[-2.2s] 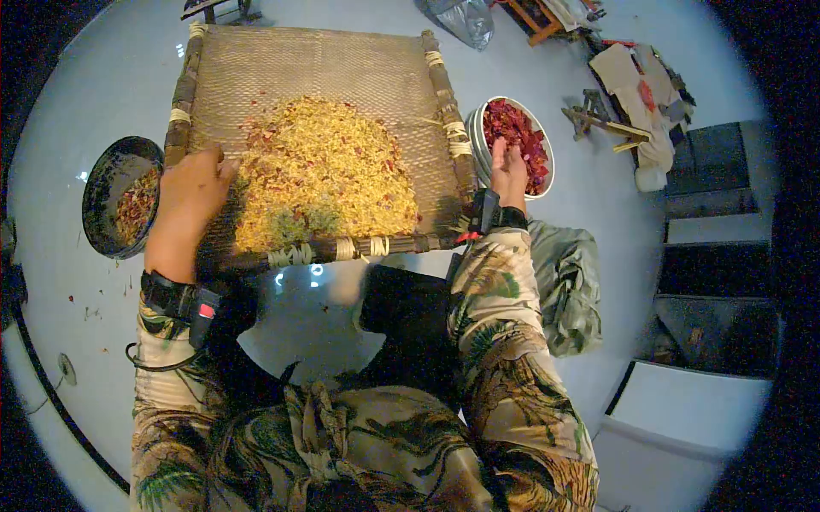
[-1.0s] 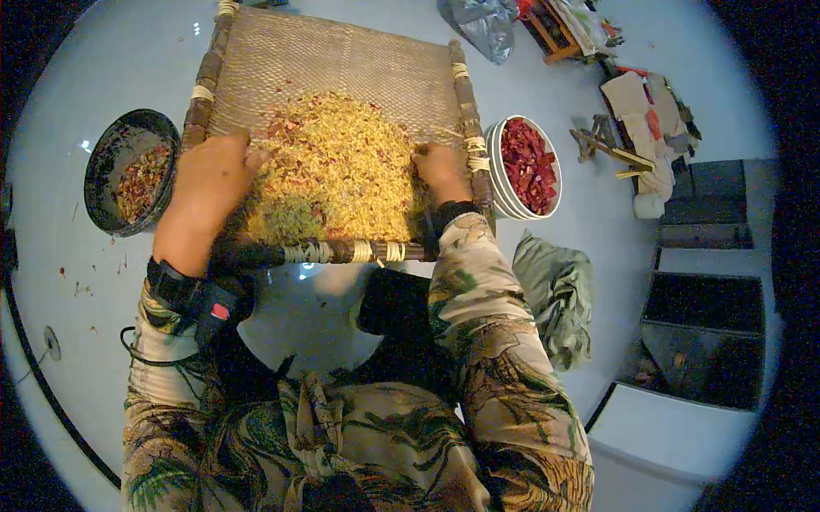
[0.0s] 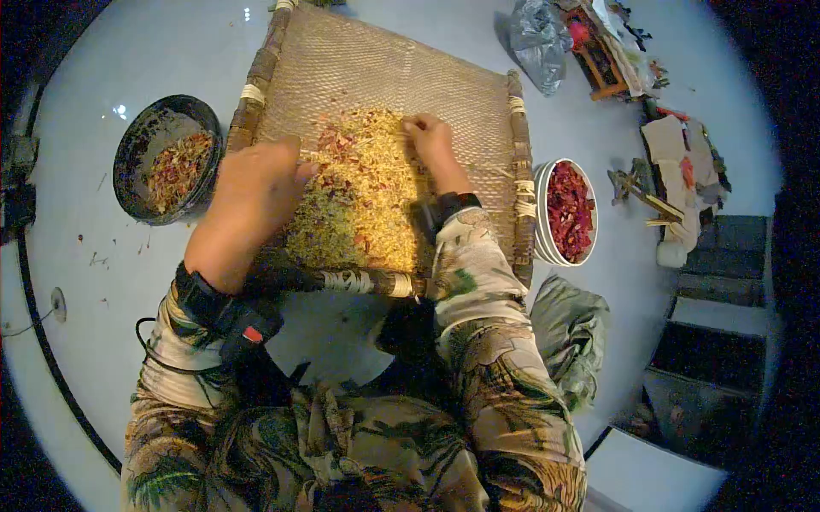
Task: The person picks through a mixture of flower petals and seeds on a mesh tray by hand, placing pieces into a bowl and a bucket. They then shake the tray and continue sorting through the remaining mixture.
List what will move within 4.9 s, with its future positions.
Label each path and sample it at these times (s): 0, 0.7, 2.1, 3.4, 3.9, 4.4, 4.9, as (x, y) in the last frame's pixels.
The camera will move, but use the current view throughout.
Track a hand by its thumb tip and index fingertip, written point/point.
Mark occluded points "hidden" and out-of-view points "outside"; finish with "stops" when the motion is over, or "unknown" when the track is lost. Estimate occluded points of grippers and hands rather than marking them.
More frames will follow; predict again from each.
handful of chili scraps and stems: hidden (330, 140) (330, 140) hidden (343, 133) stops
left hand: (308, 169)/(286, 166) (307, 160)/(288, 163) (302, 158)/(275, 159) (290, 156)/(269, 152) (288, 158)/(271, 146) (293, 164)/(275, 146) (284, 164)/(269, 148)
right hand: (408, 123)/(409, 124) (360, 123)/(360, 113) (371, 143)/(377, 128) (311, 157)/(309, 141) (350, 116)/(347, 117) (374, 110)/(349, 111) (350, 113)/(341, 116)

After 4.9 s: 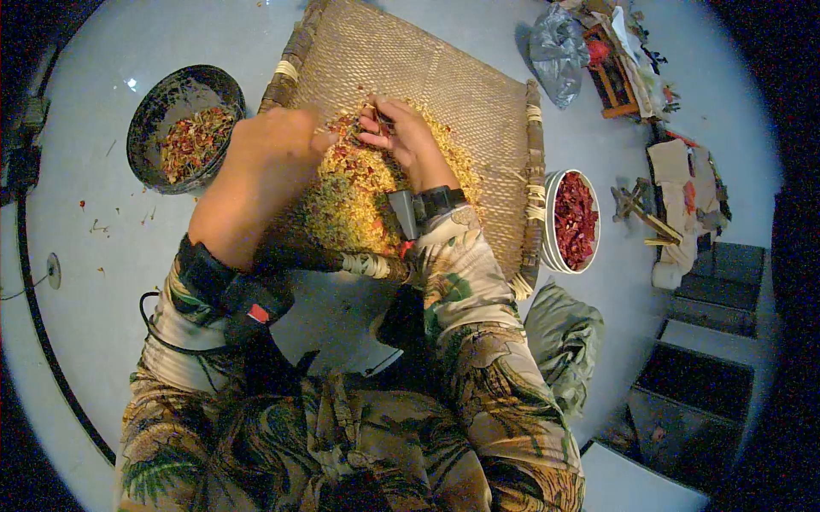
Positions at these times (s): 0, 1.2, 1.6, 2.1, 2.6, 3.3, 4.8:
handful of chili scraps and stems: (382, 122) (384, 117) (369, 117) (194, 44) hidden hidden hidden
left hand: (325, 138)/(310, 121) (323, 135)/(306, 118) (326, 145)/(305, 136) (314, 146)/(297, 146) (314, 146)/(302, 148) (315, 127)/(298, 121) (314, 136)/(289, 134)
right hand: (383, 101)/(374, 103) (393, 97)/(389, 100) (385, 104)/(377, 102) outside/(263, 12) (365, 60)/(339, 69) (358, 147)/(365, 133) (335, 142)/(338, 128)

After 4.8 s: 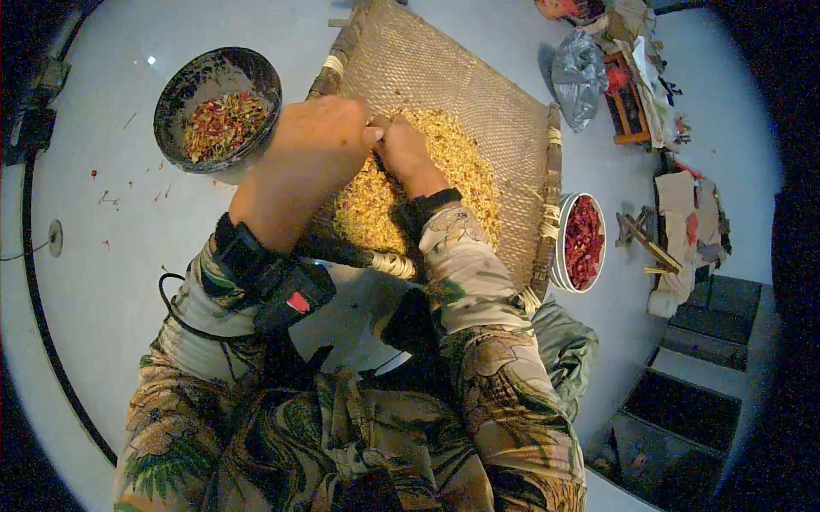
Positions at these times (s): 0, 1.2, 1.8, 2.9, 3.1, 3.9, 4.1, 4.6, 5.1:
small bunch of dried chili stems: hidden hidden hidden hidden (424, 137) (443, 148) (459, 166) (458, 192) (449, 193)
left hand: (374, 134)/(350, 128) (359, 142)/(337, 135) (354, 128)/(335, 123) (368, 140)/(345, 139) (367, 140)/(345, 140) (374, 137)/(356, 126) (403, 151)/(379, 144) (450, 178)/(449, 193) (446, 161)/(457, 190)
right hand: (372, 143)/(376, 129) (289, 44)/(288, 32) (386, 159)/(392, 152) (400, 158)/(400, 150) (410, 137)/(418, 137) (441, 133)/(440, 141) (462, 153)/(460, 157) (475, 184)/(472, 185) (466, 186)/(460, 190)

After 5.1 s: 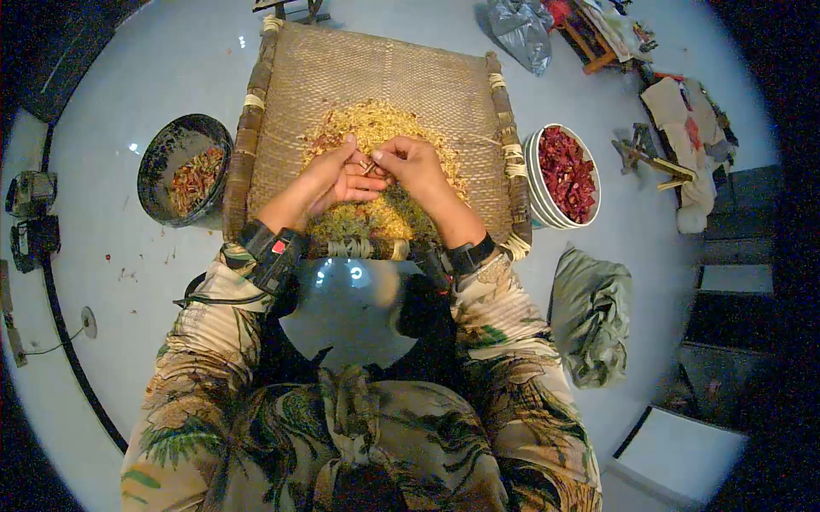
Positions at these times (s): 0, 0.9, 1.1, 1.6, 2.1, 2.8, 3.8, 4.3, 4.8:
small bunch of dried chili stems: (366, 165) (332, 156) (324, 148) (314, 145) (307, 136) (306, 134) (312, 141) (313, 143) (328, 149)
left hand: (351, 138)/(376, 160) (337, 136)/(346, 140) (323, 125)/(329, 126) (316, 120)/(324, 125) (310, 111)/(318, 117) (309, 113)/(318, 114) (317, 120)/(324, 126) (317, 120)/(325, 125) (315, 120)/(332, 138)
right hand: (378, 152)/(377, 158) (450, 154)/(454, 153) (428, 161)/(432, 155) (378, 161)/(381, 159) (376, 151)/(382, 149) (371, 141)/(379, 142) (355, 153)/(362, 152) (367, 135)/(369, 138) (343, 128)/(344, 132)

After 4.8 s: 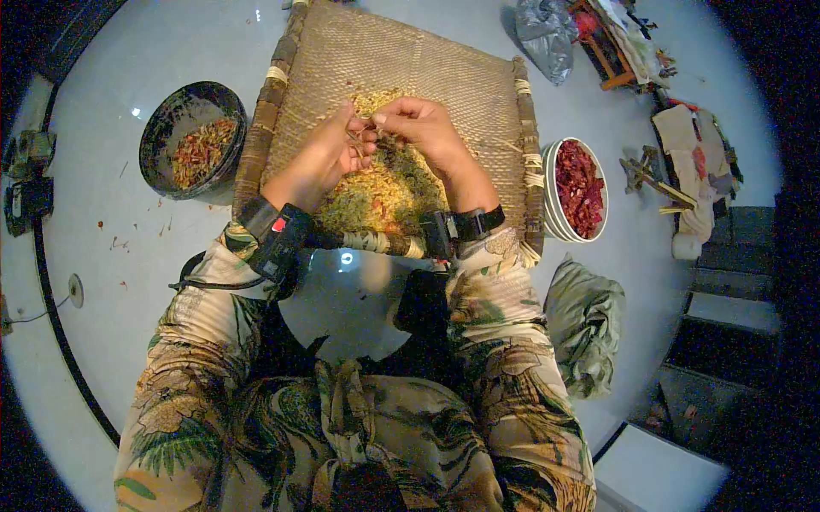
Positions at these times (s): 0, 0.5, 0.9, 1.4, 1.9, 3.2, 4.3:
small bunch of dried chili stems: (357, 136) (342, 142) (326, 162) stops
left hand: (347, 104)/(364, 125) (345, 114)/(355, 127) (325, 130)/(334, 148) (320, 128)/(330, 141) (327, 133)/(336, 146) stops
right hand: (380, 117)/(380, 121) (448, 103)/(437, 98) (484, 160)/(483, 134) (509, 162)/(509, 140) (521, 160)/(516, 144) (522, 161)/(518, 145) (530, 160)/(515, 150)

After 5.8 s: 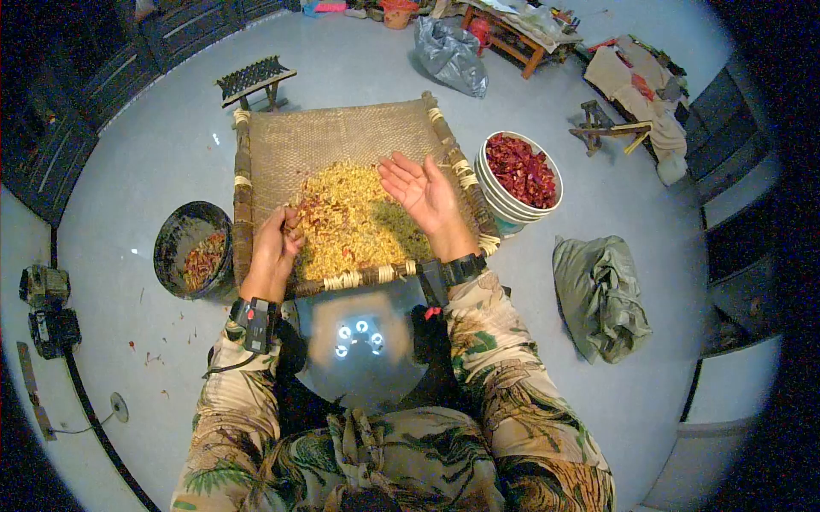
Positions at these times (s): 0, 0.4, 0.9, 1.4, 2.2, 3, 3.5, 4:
small bunch of dried chili stems: (287, 227) (286, 228) (284, 228) (307, 218) (302, 198) (290, 193) stops
left hand: (281, 208)/(290, 214) (279, 210)/(290, 216) (280, 210)/(285, 219) (304, 200)/(311, 205) (299, 181)/(305, 187) (286, 174)/(294, 178) stops
right hand: (429, 155)/(395, 156) (424, 158)/(393, 157) (433, 164)/(424, 169) (399, 190)/(400, 185) (388, 186)/(392, 187) (353, 206)/(355, 199) (351, 192)/(354, 188) (348, 183)/(350, 184)

